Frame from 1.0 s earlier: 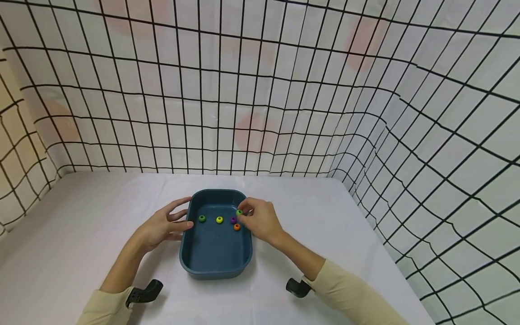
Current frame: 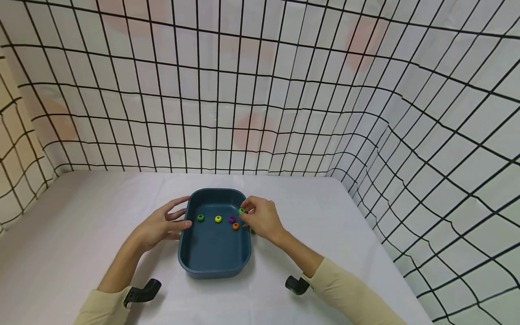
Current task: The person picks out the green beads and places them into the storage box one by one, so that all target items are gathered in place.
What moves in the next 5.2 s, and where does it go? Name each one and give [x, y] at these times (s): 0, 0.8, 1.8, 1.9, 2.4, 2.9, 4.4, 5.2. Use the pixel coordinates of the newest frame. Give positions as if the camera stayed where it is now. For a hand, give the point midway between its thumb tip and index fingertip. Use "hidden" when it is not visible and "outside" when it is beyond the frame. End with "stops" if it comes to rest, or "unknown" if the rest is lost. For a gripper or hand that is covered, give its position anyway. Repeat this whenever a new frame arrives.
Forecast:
green bead: [241, 211] [199, 224] stops
green bead: [268, 226] [268, 226] [268, 226] [268, 226] [268, 226] [268, 225] [240, 211] [241, 213]
right hand: [244, 211] [244, 210] [268, 212] [270, 214] [271, 223] [271, 226] [242, 211] [243, 214]

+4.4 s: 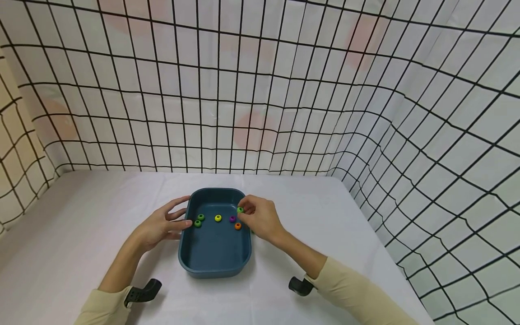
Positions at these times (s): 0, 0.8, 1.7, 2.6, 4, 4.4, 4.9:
green bead: [240, 210] [241, 212] [230, 262] stops
green bead: hidden hidden hidden [262, 223] [256, 209] [244, 205] [240, 207]
right hand: [242, 211] [243, 213] [248, 209] [266, 218] [258, 209] [246, 205] [242, 207]

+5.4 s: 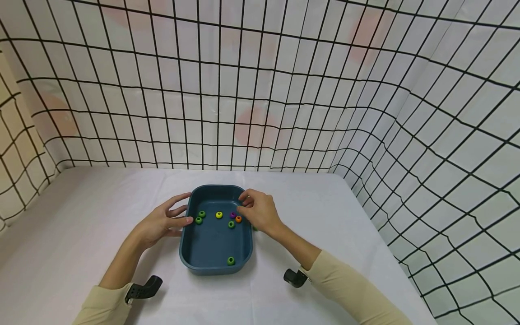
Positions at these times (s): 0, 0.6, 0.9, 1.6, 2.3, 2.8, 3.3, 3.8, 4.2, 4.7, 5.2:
green bead: [256, 227] [256, 227] [256, 227] [256, 226] [256, 227] [257, 212] [245, 210] [244, 213] [244, 213] [233, 245] [233, 245]
right hand: [242, 204] [247, 202] [254, 205] [259, 225] [259, 228] [259, 213] [247, 210] stops

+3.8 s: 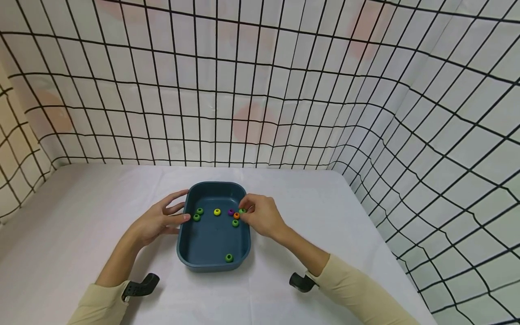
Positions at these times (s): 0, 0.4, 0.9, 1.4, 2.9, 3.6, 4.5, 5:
green bead: [241, 211] [241, 211] [231, 243] stops
right hand: [244, 211] [244, 211] [243, 211] [244, 210] [281, 207] [272, 213] stops

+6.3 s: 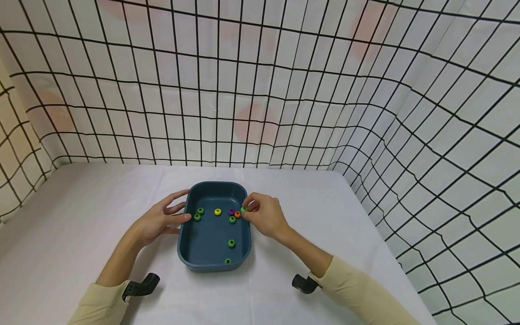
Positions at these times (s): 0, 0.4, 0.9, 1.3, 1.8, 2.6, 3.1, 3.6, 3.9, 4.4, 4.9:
green bead: [243, 209] [242, 211] [242, 212] [224, 222] stops
green bead: hidden hidden hidden hidden hidden hidden [268, 206] [269, 209] [268, 208] [255, 206] [243, 209]
right hand: [247, 210] [246, 213] [245, 213] [246, 213] [255, 203] [270, 201] [270, 205] [272, 210] [271, 209] [258, 207] [247, 210]

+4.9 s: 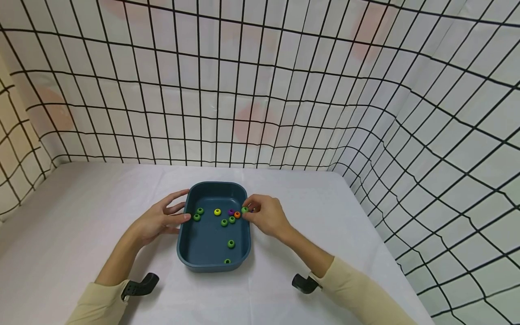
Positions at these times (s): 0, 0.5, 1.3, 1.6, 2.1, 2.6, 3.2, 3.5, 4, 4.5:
green bead: [244, 209] [242, 214] [218, 249] stops
right hand: [247, 211] [244, 216] [245, 215] [247, 212] [258, 204] [261, 211] [261, 215] [261, 216] [262, 218] [262, 213]

